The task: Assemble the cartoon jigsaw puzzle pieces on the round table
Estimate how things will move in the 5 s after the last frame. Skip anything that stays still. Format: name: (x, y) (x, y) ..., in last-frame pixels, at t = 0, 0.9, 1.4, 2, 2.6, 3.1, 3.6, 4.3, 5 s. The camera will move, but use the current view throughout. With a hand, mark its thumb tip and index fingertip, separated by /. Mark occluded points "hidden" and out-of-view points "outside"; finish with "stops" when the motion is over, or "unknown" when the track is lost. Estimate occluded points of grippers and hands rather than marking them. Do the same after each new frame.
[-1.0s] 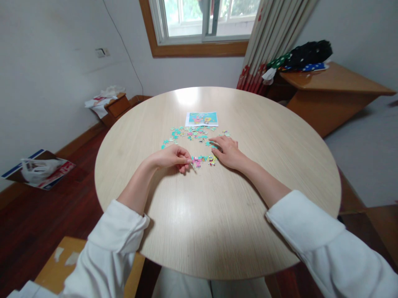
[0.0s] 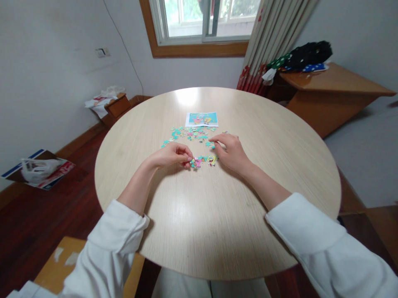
teal patterned jigsaw piece: (193, 164) (198, 156) (201, 152) (201, 152) (200, 154) stops
left hand: (195, 161)/(191, 161) (202, 154)/(194, 148) (202, 157)/(198, 155) (201, 157)/(195, 160) stops
right hand: (215, 144)/(206, 144) (199, 155)/(196, 156) (199, 151)/(202, 153) (201, 151)/(199, 150) (202, 152)/(197, 148) (202, 154)/(196, 152) (201, 155)/(195, 153) (201, 155)/(197, 156) (202, 153)/(198, 156)

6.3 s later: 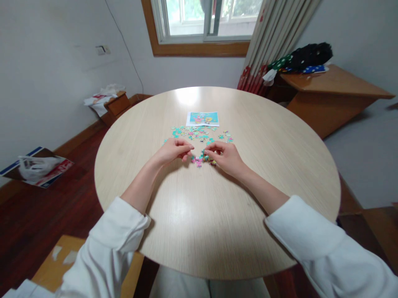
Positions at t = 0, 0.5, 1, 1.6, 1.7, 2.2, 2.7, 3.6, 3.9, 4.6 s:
teal patterned jigsaw piece: (203, 154) (204, 154) (205, 153) (205, 153) (205, 152) (203, 153) (203, 153) (198, 152) (196, 153) (186, 146)
left hand: (197, 149)/(191, 152) (192, 141)/(184, 146) (189, 135)/(180, 143) (176, 127)/(170, 137) (183, 131)/(174, 139) (199, 155)/(199, 150) (199, 156)/(200, 151) (198, 156)/(195, 153) (195, 155)/(193, 153) (185, 148)/(183, 146)
right hand: (201, 150)/(204, 154) (202, 151)/(205, 155) (204, 151)/(200, 150) (205, 150)/(202, 150) (204, 150)/(202, 150) (203, 150)/(201, 147) (203, 151)/(201, 147) stops

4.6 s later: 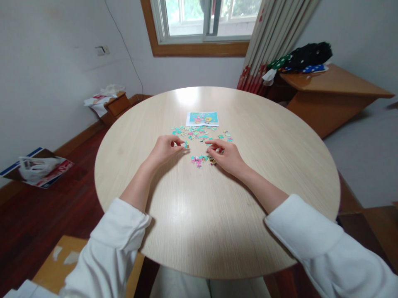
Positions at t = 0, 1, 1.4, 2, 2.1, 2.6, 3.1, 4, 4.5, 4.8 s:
teal patterned jigsaw piece: (186, 147) (187, 146) (191, 147) (200, 152) (200, 153) (201, 152) (201, 153) (202, 155) (207, 161) (207, 161)
left hand: (185, 148)/(183, 146) (185, 148)/(184, 148) (191, 149)/(187, 148) (198, 154)/(194, 154) (198, 154)/(194, 154) (198, 156)/(194, 155) (197, 156)/(195, 154) (200, 158)/(197, 156) (204, 165)/(202, 164) (205, 165)/(202, 165)
right hand: (208, 149)/(203, 145) (209, 150)/(203, 145) (208, 150)/(202, 148) (202, 154)/(199, 148) (202, 154)/(199, 149) (202, 155)/(199, 151) (203, 155)/(200, 151) (208, 148)/(200, 147) (210, 146)/(204, 146) (211, 147)/(205, 147)

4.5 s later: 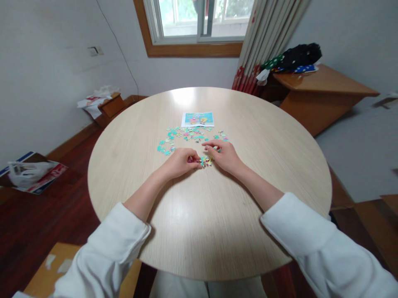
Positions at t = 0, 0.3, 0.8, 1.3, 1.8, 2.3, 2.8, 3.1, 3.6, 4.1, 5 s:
left hand: (200, 166)/(198, 165) (201, 166)/(198, 166) (202, 166)/(198, 167) (200, 165)/(197, 166) (201, 166)/(198, 167) (203, 166)/(200, 167) (202, 166)/(199, 166) (202, 166)/(200, 166) (202, 166)/(201, 165) (202, 166)/(202, 165) (193, 156)/(196, 157)
right hand: (206, 147)/(200, 147) (206, 148)/(201, 148) (207, 150)/(203, 150) (207, 153)/(203, 152) (205, 156)/(203, 157) (204, 157)/(202, 158) stops

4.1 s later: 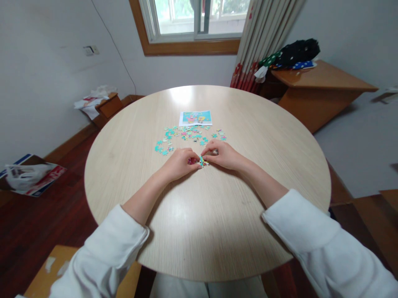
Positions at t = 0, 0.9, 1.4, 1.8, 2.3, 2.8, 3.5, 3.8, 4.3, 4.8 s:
left hand: (200, 166)/(201, 164) (192, 156)/(194, 157) (196, 160)/(198, 161) (196, 160)/(197, 161) (190, 154)/(192, 156) (185, 151)/(188, 152) (181, 153)/(189, 154) stops
right hand: (202, 157)/(200, 158) (202, 160)/(199, 158) (202, 160)/(200, 159) (203, 161)/(200, 159) (201, 163)/(197, 154) (211, 152)/(205, 157) (208, 156)/(201, 163) stops

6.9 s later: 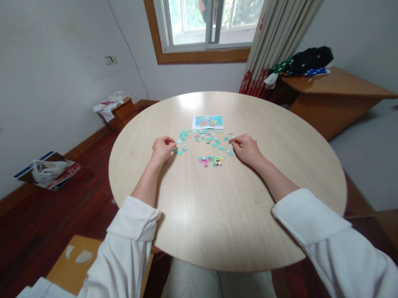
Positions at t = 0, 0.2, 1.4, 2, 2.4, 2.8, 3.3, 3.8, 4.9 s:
small pale jigsaw piece: hidden hidden hidden hidden hidden hidden hidden (213, 144) (245, 133)
left hand: (174, 145)/(174, 145) (175, 143)/(176, 144) (176, 145)/(178, 143) (176, 145)/(179, 143) (176, 145)/(179, 143) (176, 145)/(179, 143) (176, 145)/(178, 143) (176, 144)/(178, 143) (165, 139)/(168, 137)
right hand: (233, 143)/(228, 143) (231, 143)/(225, 144) (210, 145)/(212, 143) (210, 146)/(208, 143) (210, 145)/(209, 145) (210, 146)/(209, 145) (210, 146)/(209, 145) (212, 147)/(212, 144) (247, 131)/(243, 131)

